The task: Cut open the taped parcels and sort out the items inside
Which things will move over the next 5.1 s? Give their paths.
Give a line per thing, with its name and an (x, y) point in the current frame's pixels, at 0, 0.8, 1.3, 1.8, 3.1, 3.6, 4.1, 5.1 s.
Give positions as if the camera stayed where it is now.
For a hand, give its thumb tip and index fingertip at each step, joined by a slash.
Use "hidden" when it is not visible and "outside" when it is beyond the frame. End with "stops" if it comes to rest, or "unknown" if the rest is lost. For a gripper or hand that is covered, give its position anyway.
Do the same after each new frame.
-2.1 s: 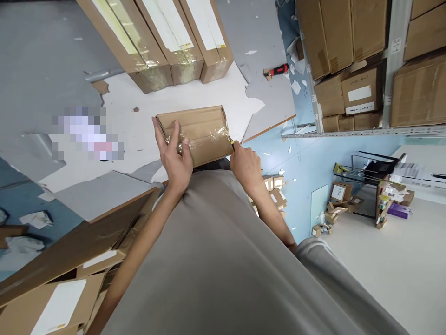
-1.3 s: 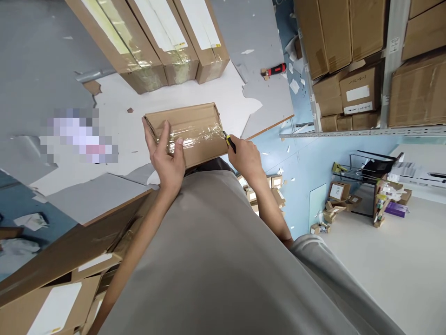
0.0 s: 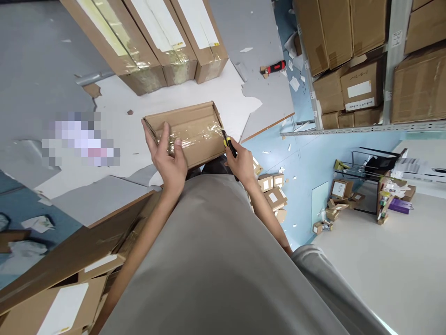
taped cardboard parcel: (186, 136) (183, 136) (171, 146) (208, 118) (210, 123) (207, 126) (216, 121) (217, 121)
yellow and black utility knife: (230, 146) (246, 127) (217, 133) (245, 92) (211, 130) hidden hidden (220, 128)
left hand: (181, 141)/(167, 122) (175, 139)/(154, 125) (142, 152)/(102, 148) (175, 134)/(171, 133) (204, 147)/(202, 146) (205, 150)/(205, 149) (207, 148)/(206, 150) (207, 141)/(206, 139)
right hand: (229, 148)/(225, 139) (242, 128)/(238, 130) (208, 128)/(211, 130) (241, 97)/(240, 104) (217, 124)/(216, 125) unknown

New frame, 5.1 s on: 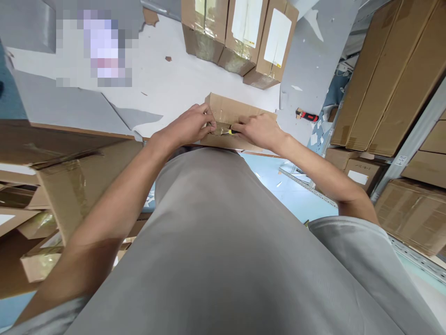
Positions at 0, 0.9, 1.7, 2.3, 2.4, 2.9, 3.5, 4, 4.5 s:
taped cardboard parcel: (237, 123) (237, 119) (231, 121) (226, 118) (221, 114) (211, 115) (216, 116) (217, 113) (220, 116)
yellow and black utility knife: (235, 130) (258, 117) (238, 122) (267, 129) (261, 129) (260, 130) (248, 138) stops
left hand: (216, 132)/(216, 130) (217, 128)/(217, 131) (205, 132)/(211, 126) (204, 118)/(204, 111) (207, 125)/(201, 103) (193, 112)/(177, 100) (194, 140)/(178, 121) (196, 136)/(183, 124) (217, 133)/(222, 132)
right hand: (237, 134)/(233, 131) (228, 132)/(230, 130) (238, 120)/(240, 113) (272, 122)/(262, 130) (266, 121)/(258, 131) (262, 126)/(259, 127) (257, 103)/(252, 99) (251, 90)/(251, 90) (243, 118)/(239, 97)

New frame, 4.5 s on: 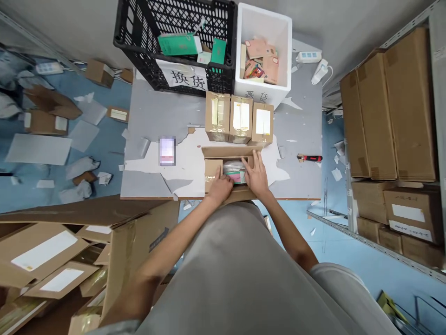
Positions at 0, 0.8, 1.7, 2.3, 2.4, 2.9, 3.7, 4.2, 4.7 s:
green and pink product box: (234, 174) (234, 174) (230, 175) (245, 169) (251, 167) (234, 146) (196, 122) (167, 117) (167, 90)
white paper slip: hidden hidden hidden hidden hidden (210, 107) (177, 94) (191, 140) (157, 144)
left hand: (231, 186)/(236, 184) (223, 194)/(222, 160) (240, 181)/(239, 171) (240, 176)/(248, 164) (240, 173)/(251, 156) (201, 107)/(206, 73) (168, 86)/(162, 74) (100, 57)/(139, 54) (150, 126)/(168, 88)
right hand: (249, 171)/(244, 158) (247, 184)/(242, 171) (242, 189)/(234, 158) (257, 178)/(250, 157) (258, 176)/(253, 155) (253, 160)/(242, 156) (204, 163)/(213, 137) (202, 144)/(204, 138) (174, 128)/(200, 116)

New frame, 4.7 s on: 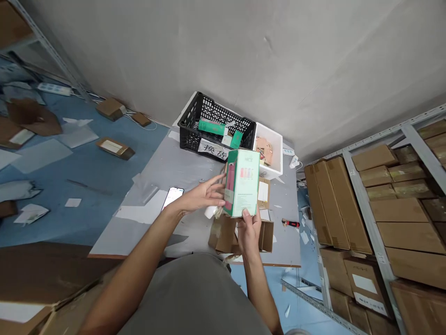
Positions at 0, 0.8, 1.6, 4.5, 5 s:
taped cardboard parcel: (240, 235) (240, 235) (240, 235) hidden outside
green and pink product box: (242, 183) (236, 186) (224, 194) hidden hidden
white paper slip: (212, 210) (130, 150) hidden hidden hidden
left hand: (225, 202)/(226, 172) (127, 140)/(39, 110) (216, 173)/(217, 168) unknown
right hand: (244, 208)/(248, 195) (239, 210)/(241, 197) (227, 219)/(239, 200) unknown

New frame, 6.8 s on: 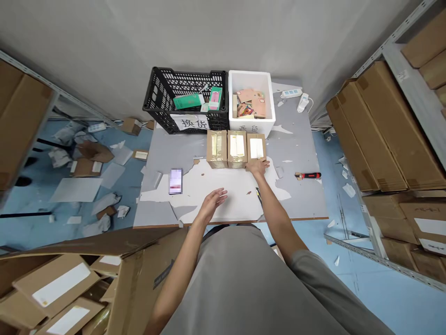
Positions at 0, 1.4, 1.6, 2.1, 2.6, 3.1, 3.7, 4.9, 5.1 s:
taped cardboard parcel with white label: (256, 150) (224, 200) (225, 202) (226, 193) (226, 196) (227, 199) (229, 199) (225, 196) (225, 194)
left hand: (223, 190)/(224, 190) (210, 213)/(205, 200) unknown
right hand: (245, 164)/(258, 158) (239, 214)/(245, 193) (241, 216)/(247, 201) (242, 204)/(244, 197) unknown

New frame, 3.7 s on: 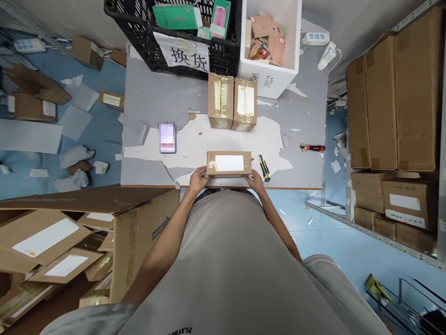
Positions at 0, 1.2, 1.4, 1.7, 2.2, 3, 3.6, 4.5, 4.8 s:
taped cardboard parcel with white label: (229, 164) (227, 160) (227, 158) (235, 157) (240, 156) (208, 153) (228, 156) stops
taped cardboard parcel with white label: (245, 103) (245, 103) (245, 103) (245, 103) (245, 103) (245, 103) (245, 103) (244, 107) (264, 102)
cardboard parcel with yellowish taped label: (221, 100) (221, 100) (221, 100) (221, 100) (221, 100) (221, 100) (221, 100) (221, 99) (242, 99)
left hand: (211, 177)/(211, 168) (206, 160)/(205, 158) (206, 158)/(205, 157) (217, 159)/(217, 154) (235, 169)/(238, 157) (186, 157)/(187, 154) (211, 160)/(209, 157) (217, 114)/(213, 112) (237, 115)/(233, 113)
right hand: (246, 176)/(244, 170) (247, 159)/(247, 160) (247, 158)/(246, 160) (254, 157)/(254, 160) (263, 158)/(261, 161) (200, 154)/(203, 154) (246, 157)/(245, 159) (245, 122)/(250, 116) (266, 119)/(271, 111)

